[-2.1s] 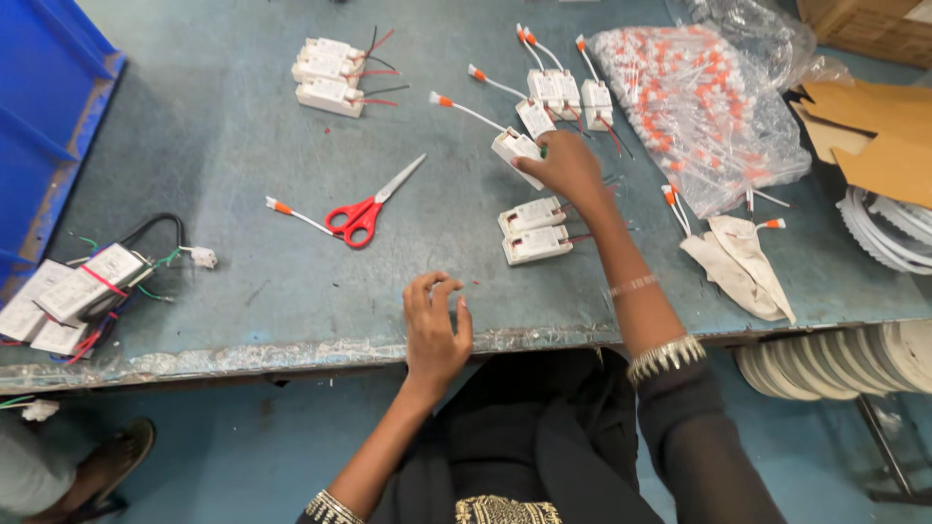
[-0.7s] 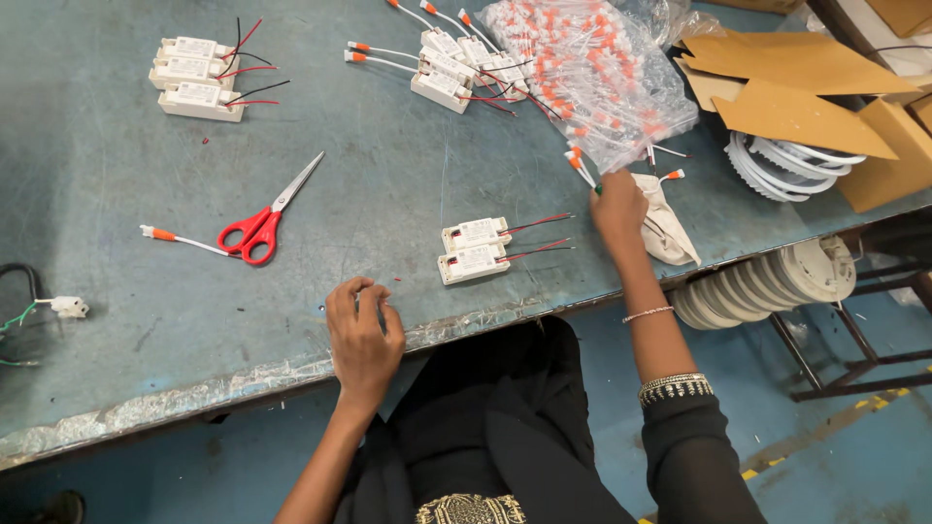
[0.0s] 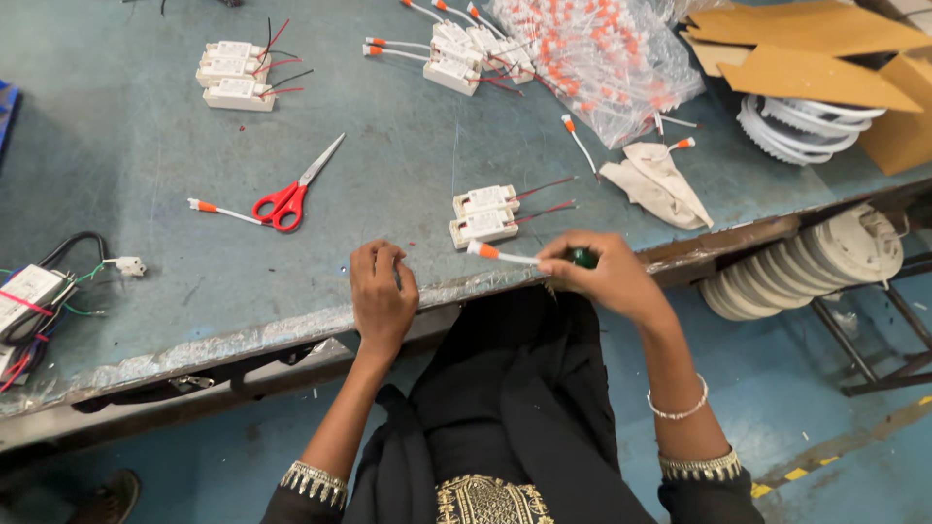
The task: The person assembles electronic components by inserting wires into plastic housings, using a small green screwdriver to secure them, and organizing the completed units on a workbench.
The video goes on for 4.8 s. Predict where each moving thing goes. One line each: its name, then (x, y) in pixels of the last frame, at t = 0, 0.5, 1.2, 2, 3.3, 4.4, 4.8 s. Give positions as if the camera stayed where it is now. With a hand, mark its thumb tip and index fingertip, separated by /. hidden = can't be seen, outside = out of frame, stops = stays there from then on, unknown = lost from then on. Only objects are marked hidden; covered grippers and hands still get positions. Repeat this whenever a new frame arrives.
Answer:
white LED driver housing: (484, 229) (484, 229) (484, 229) (484, 229) (489, 253) stops
small green screwdriver: (581, 258) (541, 324) (560, 286) (528, 298) (517, 252) (489, 252) (484, 252)
white cable with orange connector: (507, 256) (486, 335) (498, 293) (460, 341) (446, 269) (455, 280) (456, 279)
left hand: (398, 264)/(398, 256) (483, 305)/(485, 290) (495, 304)/(499, 281) (479, 301)/(489, 298) (459, 264)/(458, 267) (477, 274)/(471, 269) (478, 272)/(471, 268)
right hand: (544, 269)/(547, 263) (511, 341)/(511, 332) (527, 279)/(520, 276) (501, 291)/(501, 291) (492, 251)/(502, 239) (525, 198)/(527, 246) (507, 205)/(519, 248)

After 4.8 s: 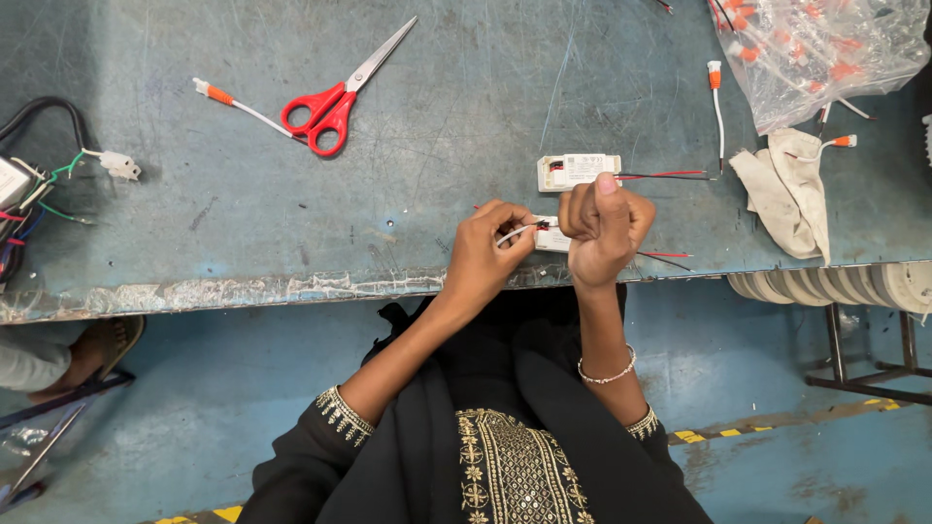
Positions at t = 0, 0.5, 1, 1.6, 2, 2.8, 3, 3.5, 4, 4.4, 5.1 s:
white LED driver housing: (559, 234) (561, 230) (572, 220) (558, 193) (556, 197) (576, 236) (576, 236) (571, 234) stops
small green screwdriver: (559, 226) (568, 221) (660, 271) (649, 257) (678, 226) (610, 231) (589, 232) (572, 226) stops
white cable with orange connector: (510, 236) (514, 225) (518, 213) hidden hidden (517, 239) (517, 239) (522, 236) (467, 296) stops
left hand: (535, 231)/(528, 222) (536, 222)/(531, 216) (537, 211)/(531, 206) (526, 180)/(520, 179) (522, 185)/(516, 183) (544, 232)/(537, 226) (545, 230)/(538, 224) (544, 231)/(537, 221) (546, 235)/(544, 222) (543, 231)/(542, 214) (543, 229)/(542, 213)
right hand: (611, 181)/(602, 232) (630, 172)/(615, 223) (743, 217)/(725, 256) (697, 188)/(691, 227) (657, 194)/(654, 213) (673, 208)/(647, 242) (693, 184)/(649, 241) (639, 179)/(623, 235) (628, 164)/(622, 221) (626, 162)/(619, 220) (620, 171)/(613, 225)

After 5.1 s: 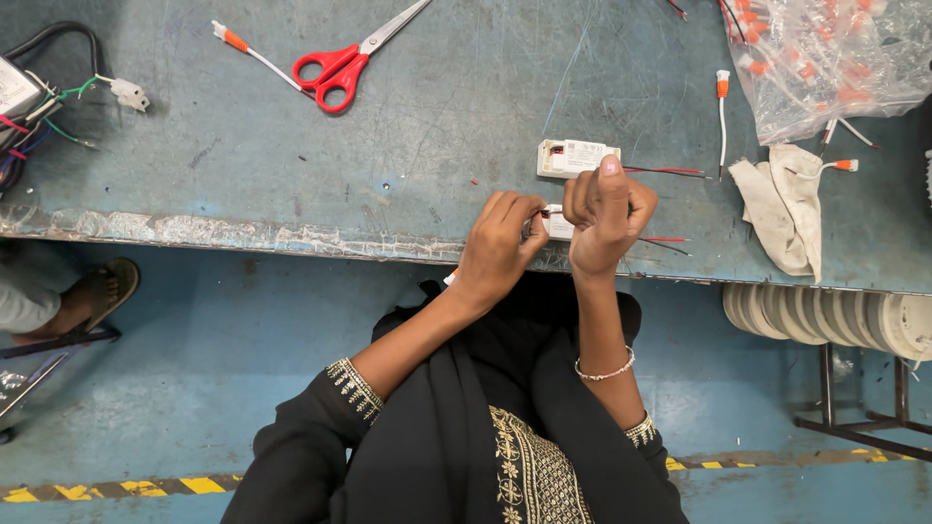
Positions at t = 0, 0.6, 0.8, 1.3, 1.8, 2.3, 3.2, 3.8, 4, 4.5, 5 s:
white cable with orange connector: (453, 277) (453, 275) (453, 277) (486, 255) (520, 232) (520, 229) (496, 268) (483, 290) (505, 282) (491, 289) (469, 298)

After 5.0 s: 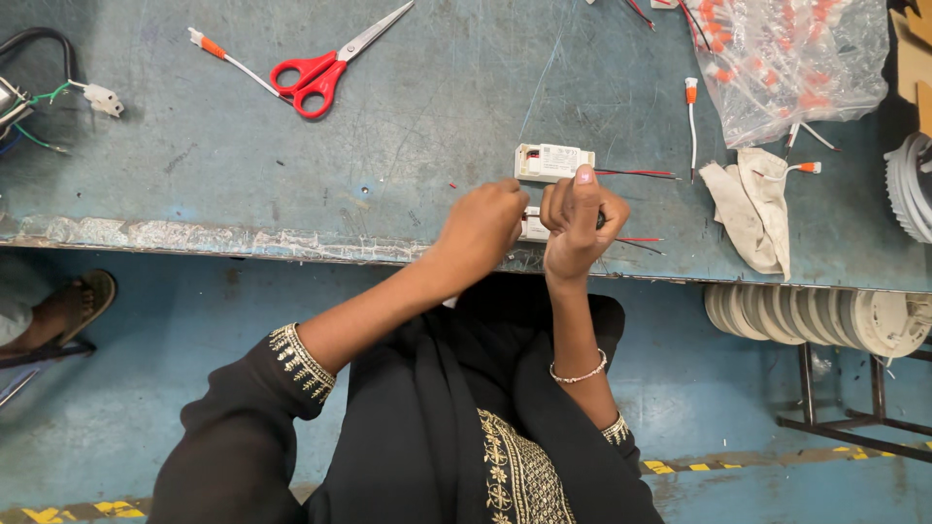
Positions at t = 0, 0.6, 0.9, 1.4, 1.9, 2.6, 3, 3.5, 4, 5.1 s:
white LED driver housing: (540, 226) (538, 224) (540, 226) (533, 225) (535, 226) (534, 225) (547, 224) (549, 232) (586, 41) (610, 18)
small green screwdriver: (542, 215) (539, 216) (541, 217) (540, 216) (540, 209) (535, 211) (555, 209) (585, 242) (604, 63) (601, 241)
white cable with orange connector: (451, 301) hidden hidden hidden hidden (431, 255) (437, 250) (439, 225) (513, 9) outside
white cable with orange connector: (693, 127) (693, 127) (693, 127) (693, 127) (693, 127) (693, 127) (693, 127) (693, 127) (693, 127) (540, 227)
left hand: (515, 216)/(514, 213) (512, 216)/(508, 213) (513, 213)/(505, 211) (515, 214)/(512, 209) (515, 213)/(507, 209) (514, 208)/(508, 208) (505, 225)/(515, 203) (521, 214)/(521, 203) (462, 208)/(465, 187) (531, 225)/(543, 211)
right hand: (589, 174)/(579, 227) (588, 175)/(576, 227) (591, 176)/(576, 229) (590, 171)/(577, 224) (582, 146)/(584, 202) (568, 143)/(574, 196) (621, 140)/(615, 198) (542, 249)/(558, 206) (573, 59)/(604, 24) (558, 232)/(561, 225)

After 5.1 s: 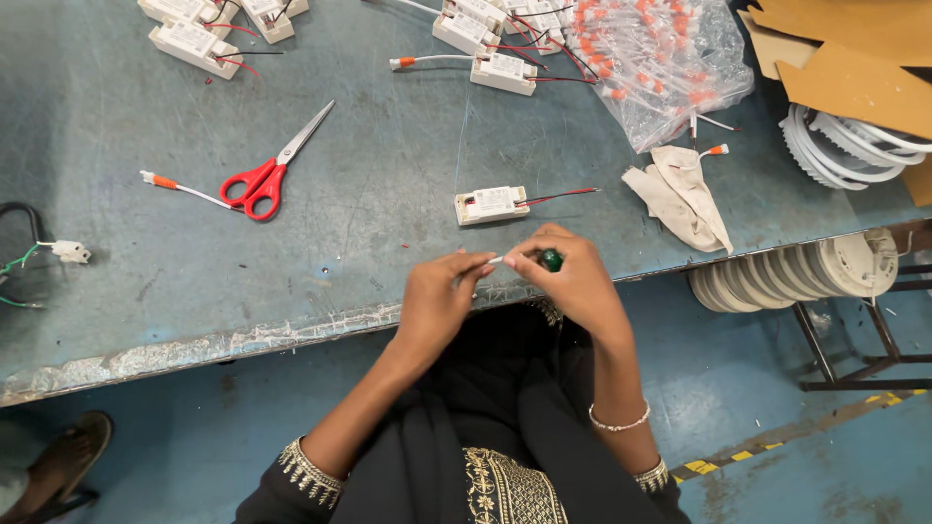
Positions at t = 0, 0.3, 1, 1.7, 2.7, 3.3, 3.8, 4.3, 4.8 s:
white LED driver housing: (492, 205) (492, 205) (492, 205) (483, 215) (480, 263) (479, 263) (478, 263) (480, 263) (487, 265)
small green screwdriver: (550, 261) (562, 260) (527, 268) (512, 215) (485, 259) (482, 260) (482, 260) (483, 260) (490, 256)
white cable with orange connector: (494, 262) (491, 259) (465, 295) (448, 227) (444, 281) (443, 282) (441, 282) (444, 282) (449, 273)
left hand: (486, 262)/(493, 247) (474, 274)/(482, 267) (478, 246)/(488, 245) (447, 231)/(449, 231) (460, 273)/(453, 267) (461, 272)/(453, 266) (458, 271)/(451, 266) (460, 271)/(453, 265) (469, 267)/(463, 260)
right hand: (510, 263)/(512, 256) (517, 252)/(512, 245) (499, 246)/(501, 254) (486, 208)/(497, 193) (542, 215)/(528, 258) (523, 218)/(524, 261) (525, 216)/(524, 259) (528, 216)/(526, 261) (535, 211)/(530, 255)

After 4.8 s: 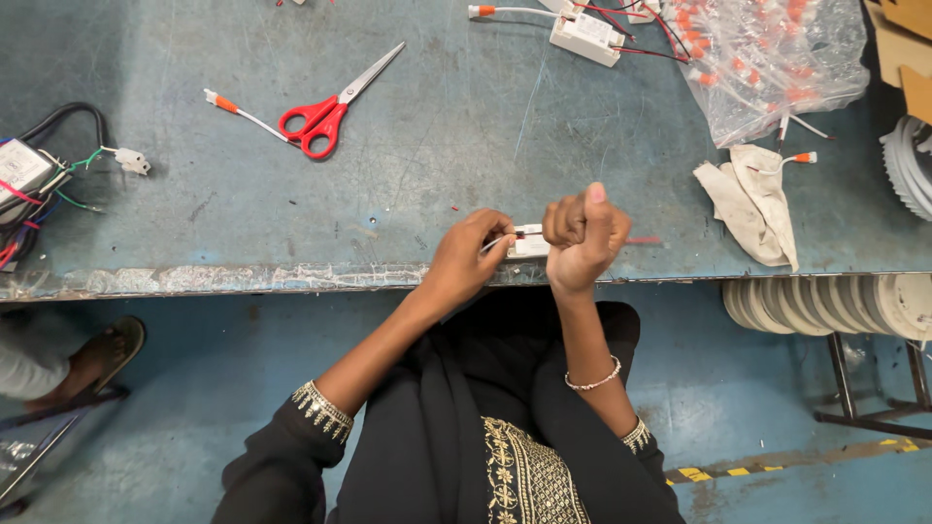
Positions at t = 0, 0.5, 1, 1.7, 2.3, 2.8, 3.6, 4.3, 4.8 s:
white LED driver housing: (537, 242) (559, 245) stops
small green screwdriver: (542, 233) (565, 233) stops
white cable with orange connector: (492, 243) (516, 240) (519, 242) hidden hidden hidden (521, 248) (516, 250) (513, 251)
left hand: (513, 240)/(508, 231) (535, 240)/(530, 231) (534, 241)/(530, 234) (535, 242)/(531, 231) (533, 243)/(533, 228) (533, 244)/(533, 234) (533, 243)/(532, 229) (537, 247)/(537, 233) (532, 242)/(527, 229)
right hand: (600, 192)/(583, 238) (628, 196)/(605, 241) (613, 192)/(598, 240) (612, 184)/(599, 233) (609, 187)/(597, 236) stops

